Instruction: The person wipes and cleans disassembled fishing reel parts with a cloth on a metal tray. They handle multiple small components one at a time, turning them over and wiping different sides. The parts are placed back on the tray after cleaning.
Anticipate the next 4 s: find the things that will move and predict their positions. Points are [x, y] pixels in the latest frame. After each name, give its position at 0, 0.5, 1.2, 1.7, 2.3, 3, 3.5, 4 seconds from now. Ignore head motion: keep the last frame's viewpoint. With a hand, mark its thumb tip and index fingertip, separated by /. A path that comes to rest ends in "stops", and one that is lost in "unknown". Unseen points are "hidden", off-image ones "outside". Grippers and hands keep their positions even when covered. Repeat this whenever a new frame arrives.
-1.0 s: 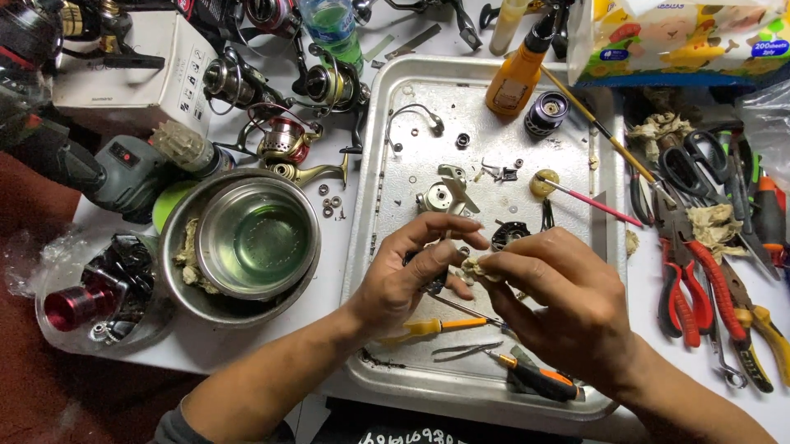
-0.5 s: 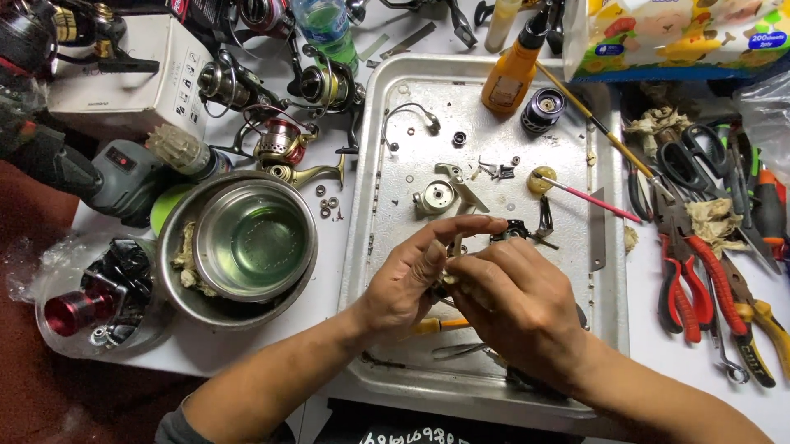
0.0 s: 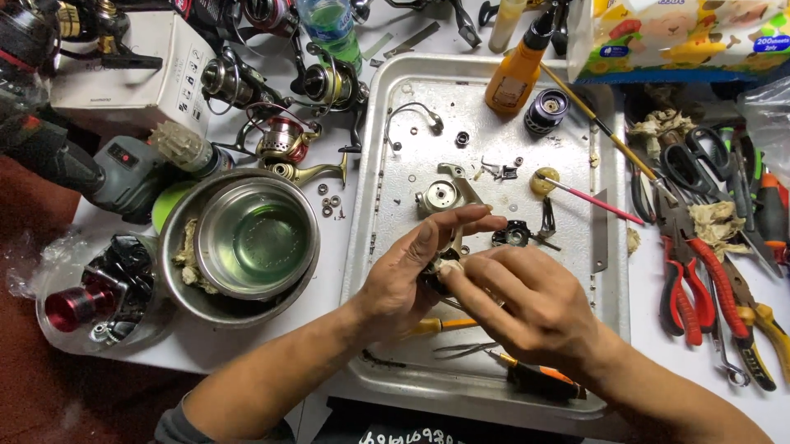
silver fishing reel body: [443, 265] [447, 262] [446, 268] [446, 272] [467, 299] [449, 271] [437, 281] [467, 321]
small crumpled wiping cloth: [449, 268] [478, 283] [456, 272] hidden hidden hidden [449, 288] [494, 315]
left hand: [438, 226]/[488, 213] [452, 278]/[480, 208] [432, 230]/[491, 213] [429, 254]/[480, 206] [457, 368]/[494, 278] [430, 276]/[467, 207] [429, 314]/[462, 223] [466, 369]/[489, 325]
right hand: [465, 290]/[449, 268] [444, 280]/[455, 273] [465, 282]/[456, 273] [446, 285]/[454, 278] [456, 298]/[467, 317] [454, 291]/[454, 282] [449, 305]/[449, 293] [448, 323]/[448, 328]

